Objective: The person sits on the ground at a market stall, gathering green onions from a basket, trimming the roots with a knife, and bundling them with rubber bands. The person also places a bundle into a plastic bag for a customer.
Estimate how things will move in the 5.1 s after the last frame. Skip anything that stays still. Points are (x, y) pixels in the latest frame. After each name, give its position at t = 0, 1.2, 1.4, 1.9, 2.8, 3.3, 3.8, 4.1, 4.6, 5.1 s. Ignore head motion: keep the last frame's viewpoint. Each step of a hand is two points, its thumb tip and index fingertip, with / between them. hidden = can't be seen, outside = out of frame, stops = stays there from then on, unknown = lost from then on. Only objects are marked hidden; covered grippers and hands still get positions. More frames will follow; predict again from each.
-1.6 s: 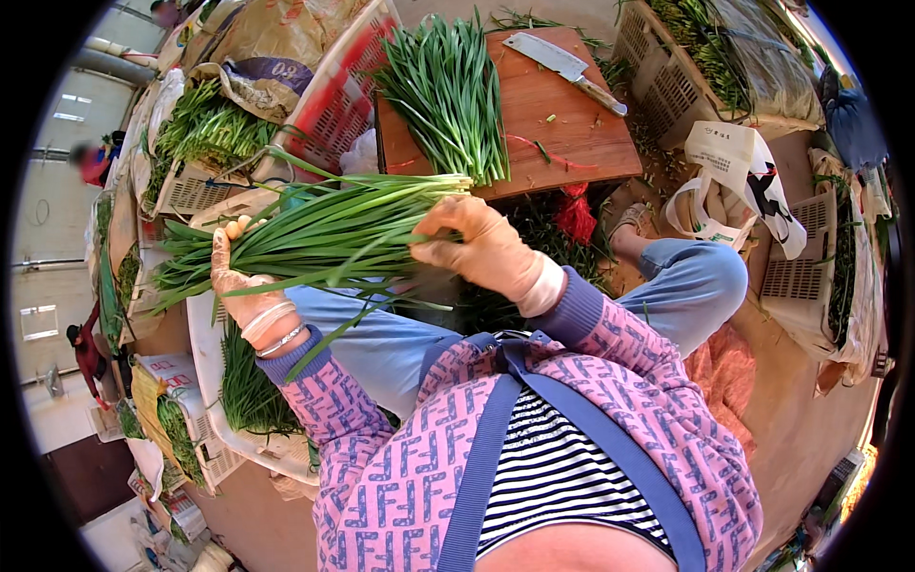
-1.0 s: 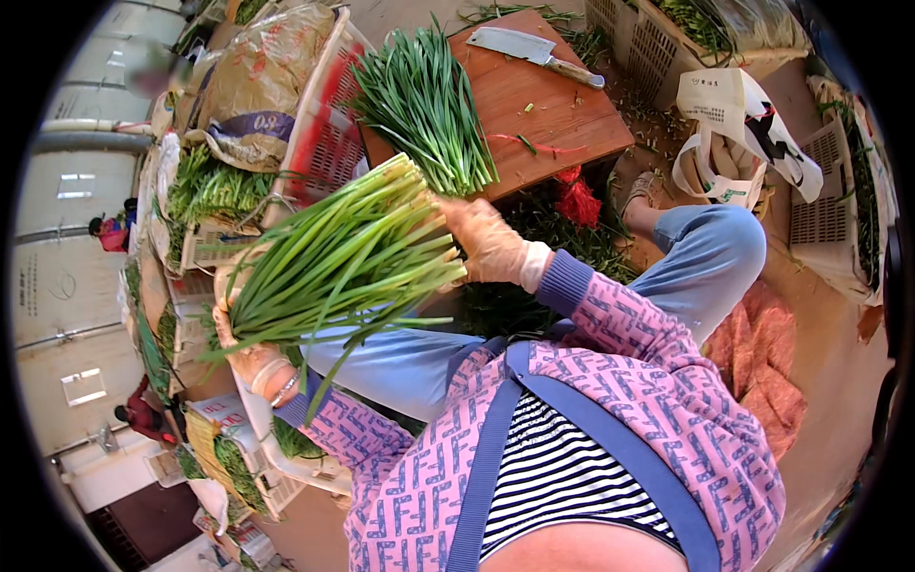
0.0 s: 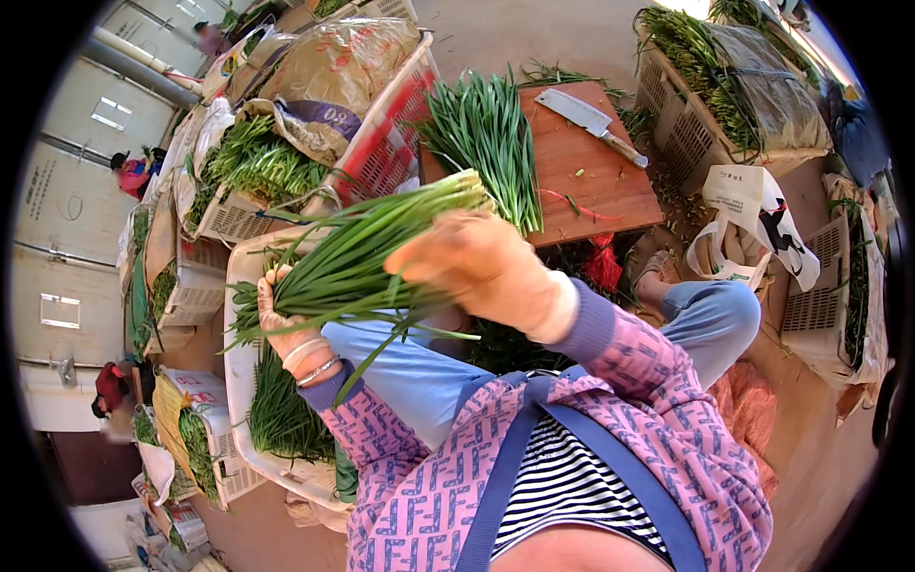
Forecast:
bunch of green onions: (357, 255) (413, 268) (406, 276) (414, 260) (395, 266) (396, 267) (401, 256) (404, 254) (388, 261) (300, 152)
left hand: (258, 283)/(266, 278) (295, 262)/(304, 248) (283, 273)/(294, 260) (287, 276)/(303, 261) (289, 287)/(298, 268) (276, 298)/(278, 274) (281, 291)/(277, 270) (281, 284)/(287, 268) (271, 283)/(278, 262) (417, 204)/(407, 147)
right hand: (419, 291)/(407, 263) (494, 280)/(485, 265) (558, 295)/(548, 280) (498, 282)/(492, 271) (513, 329)/(492, 311) (546, 284)/(532, 267) (509, 263)/(490, 250) (496, 278)/(487, 262) (604, 303)/(582, 274) (413, 316)/(419, 113)

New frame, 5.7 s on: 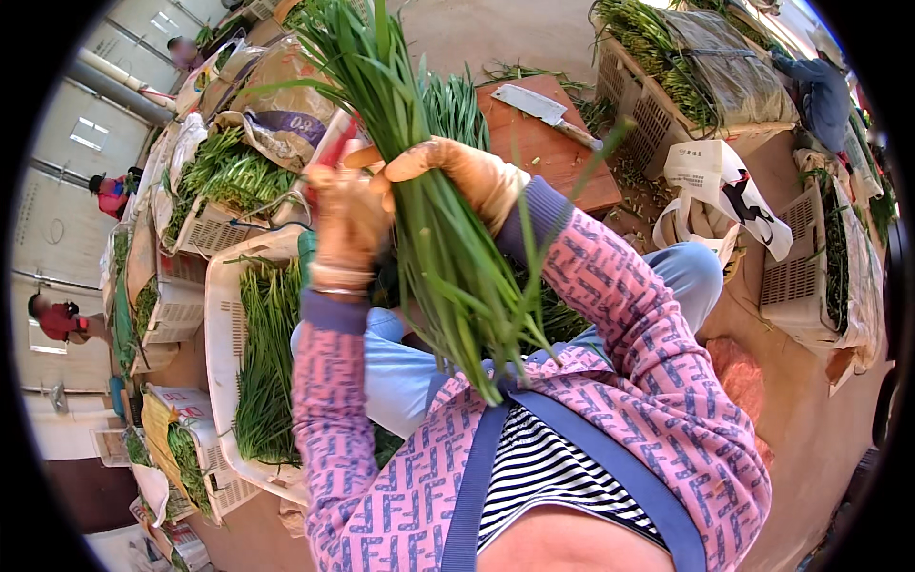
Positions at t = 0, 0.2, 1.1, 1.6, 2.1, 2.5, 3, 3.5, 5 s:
bunch of green onions: (422, 200) (393, 188) (360, 231) (355, 244) (345, 241) (318, 254) (342, 234) (354, 239) (355, 249)
left hand: (309, 162)/(359, 133) (337, 175)/(397, 146) (310, 225)/(310, 190) (300, 240)/(298, 212) (281, 249)/(284, 231) (278, 262)/(269, 237) (312, 223)/(319, 195) (291, 233)/(295, 198) (285, 253)/(289, 234)
right hand: (404, 161)/(380, 175) (371, 184)/(354, 153) (509, 218)/(476, 194) (521, 191)/(493, 175) (456, 232)/(433, 196) (477, 230)/(478, 178) (379, 252)/(378, 221) (463, 224)/(429, 206) (449, 223)/(439, 203)

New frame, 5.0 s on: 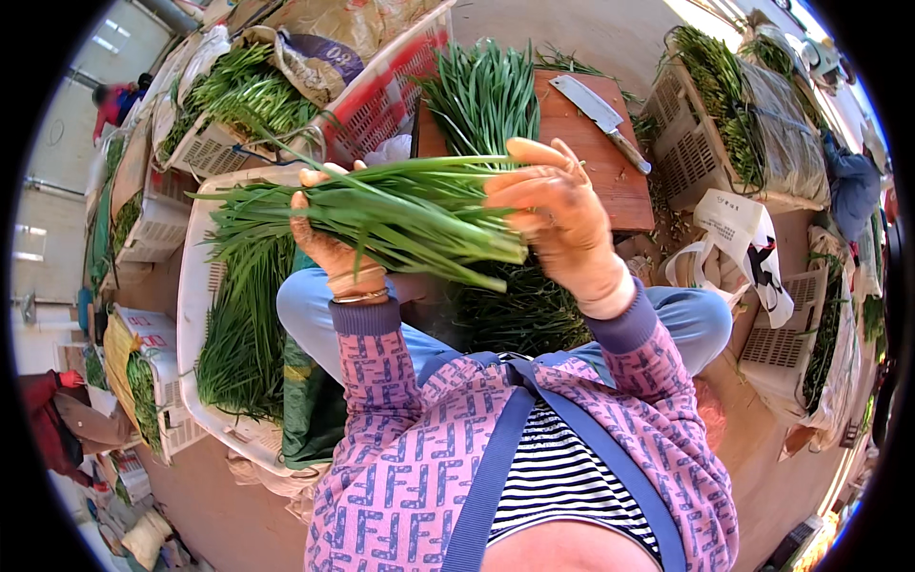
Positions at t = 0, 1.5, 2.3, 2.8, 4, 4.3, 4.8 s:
bunch of green onions: (379, 214) (391, 180) (395, 215) (412, 206) (310, 216) (262, 267) (219, 277)
left hand: (296, 202)/(305, 181) (367, 153)/(366, 134) (328, 213)/(328, 147) (318, 198)/(321, 148) (300, 203)/(301, 175) (251, 255)/(251, 225) (192, 273)/(199, 247)
right hand: (517, 222)/(511, 195) (505, 222)/(493, 195) (567, 199)/(561, 163) (559, 255)/(569, 221) (590, 177)/(583, 151) (559, 153)/(534, 151) (478, 240)/(457, 233)

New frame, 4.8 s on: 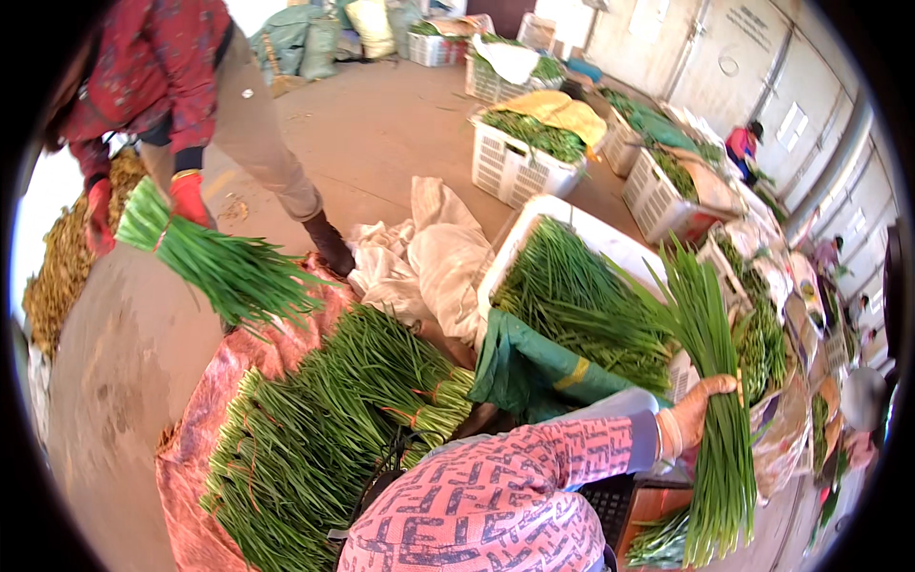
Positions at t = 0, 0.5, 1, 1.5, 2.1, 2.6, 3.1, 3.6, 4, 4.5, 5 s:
bunch of green onions: (718, 393) (734, 419) (714, 426) (696, 407) (700, 455) (690, 465) (680, 457) (699, 492) (691, 484) (691, 446) (690, 424)
left hand: (731, 380)/(737, 387) (747, 404)/(754, 407) (724, 356)/(735, 360) (713, 397)/(719, 400) (721, 390)/(723, 395) (706, 407)/(714, 409) (697, 403)/(706, 409) (704, 405)/(715, 410) (705, 409)/(714, 414) (707, 385)/(719, 393) (696, 406)/(704, 413)
right hand: (634, 530)/(640, 516) (608, 519)/(604, 511) outside (616, 535)/(626, 516) outside (671, 562)/(682, 560) outside (676, 560)/(697, 562) (666, 548)/(681, 544) (583, 559)/(586, 558) (692, 567)/(702, 556)

